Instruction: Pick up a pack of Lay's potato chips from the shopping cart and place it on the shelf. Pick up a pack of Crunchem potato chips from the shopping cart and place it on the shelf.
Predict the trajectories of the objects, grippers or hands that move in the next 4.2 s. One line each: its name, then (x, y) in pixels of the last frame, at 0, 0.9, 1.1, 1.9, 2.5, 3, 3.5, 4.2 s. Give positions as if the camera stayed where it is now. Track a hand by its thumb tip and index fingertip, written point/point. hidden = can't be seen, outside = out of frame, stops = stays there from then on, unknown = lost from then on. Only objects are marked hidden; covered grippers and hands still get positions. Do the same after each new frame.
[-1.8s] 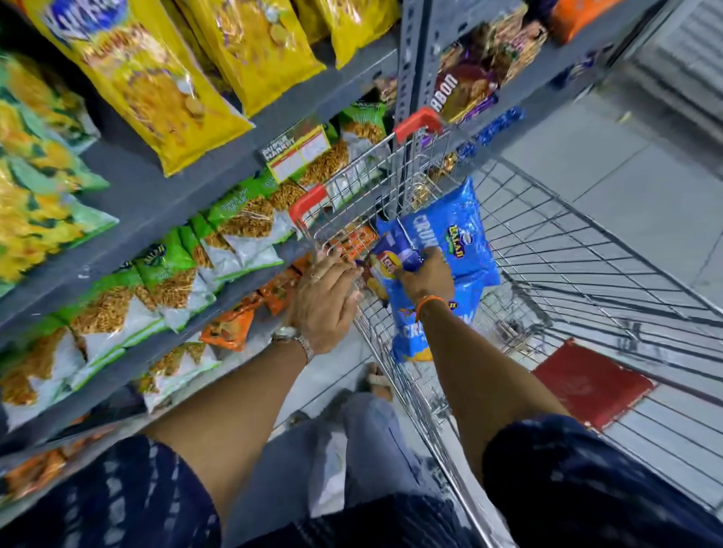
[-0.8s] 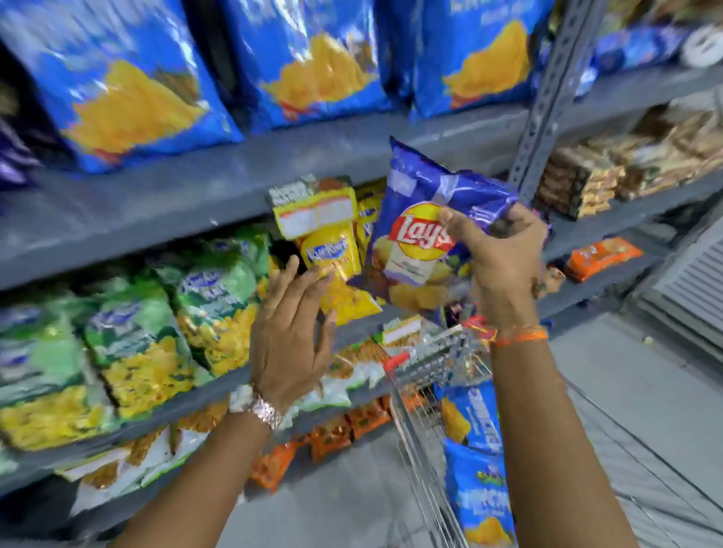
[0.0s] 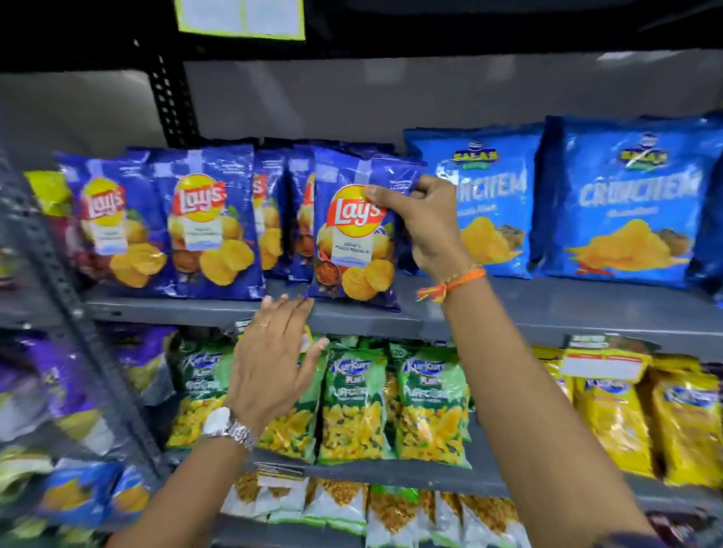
dark blue Lay's chips pack: (359, 229) (329, 231) (328, 230) hidden hidden hidden hidden (309, 232)
blue Crunchem chips pack: outside outside outside outside outside outside outside (673, 219)
left hand: (323, 335)/(303, 301) (272, 324)/(277, 302) (274, 321)/(283, 301) outside outside outside (660, 470)/(652, 421) (534, 326)/(506, 298)
right hand: (364, 198)/(385, 205) (326, 228)/(352, 203) (347, 224)/(376, 196) outside outside outside outside (708, 230)/(721, 224)

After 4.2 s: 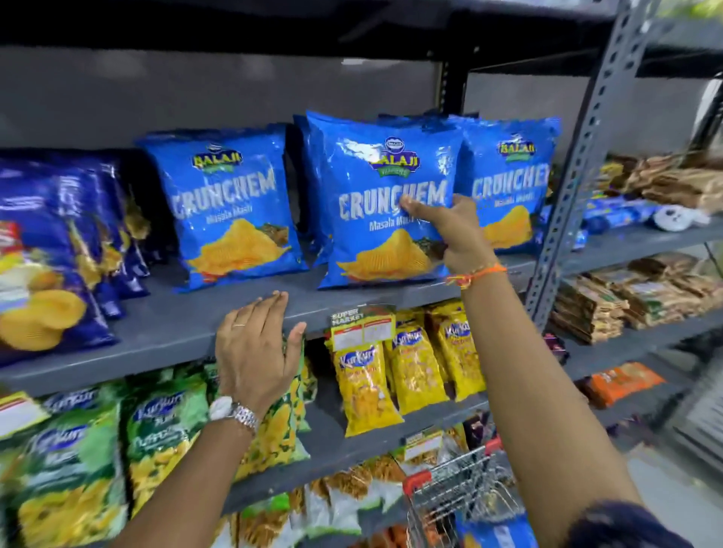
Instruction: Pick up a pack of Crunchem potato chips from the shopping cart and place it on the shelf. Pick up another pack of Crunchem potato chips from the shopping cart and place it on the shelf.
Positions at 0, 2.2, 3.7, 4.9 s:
blue Crunchem chips pack: (497, 534) outside (245, 229) (227, 226)
left hand: (295, 316)/(276, 294) outside (187, 363)/(159, 332) (265, 339)/(245, 319)
right hand: (401, 207)/(409, 201) outside (263, 220)/(265, 204) (395, 223)/(432, 203)

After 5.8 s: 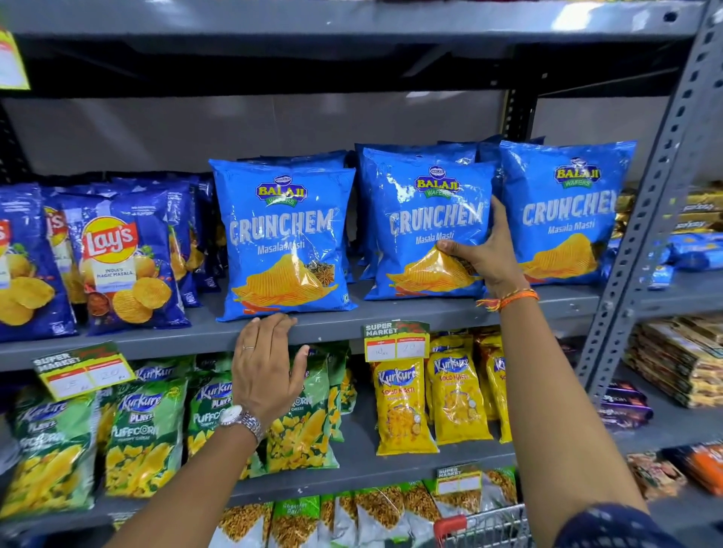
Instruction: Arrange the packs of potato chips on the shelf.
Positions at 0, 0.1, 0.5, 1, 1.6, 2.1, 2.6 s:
blue Crunchem chips pack: (284, 237) (284, 237) (284, 237) (297, 232) stops
left hand: (301, 342)/(289, 321) (300, 343)/(289, 321) (250, 350)/(238, 323) (243, 351)/(238, 324) (206, 354)/(200, 325) (18, 368)/(21, 344) (14, 365)/(26, 344)
right hand: (441, 245)/(478, 200) (442, 244)/(486, 200) (326, 245)/(378, 217) (304, 246)/(340, 197) (302, 243)/(364, 203) (130, 296)/(187, 247) (124, 299)/(172, 269)

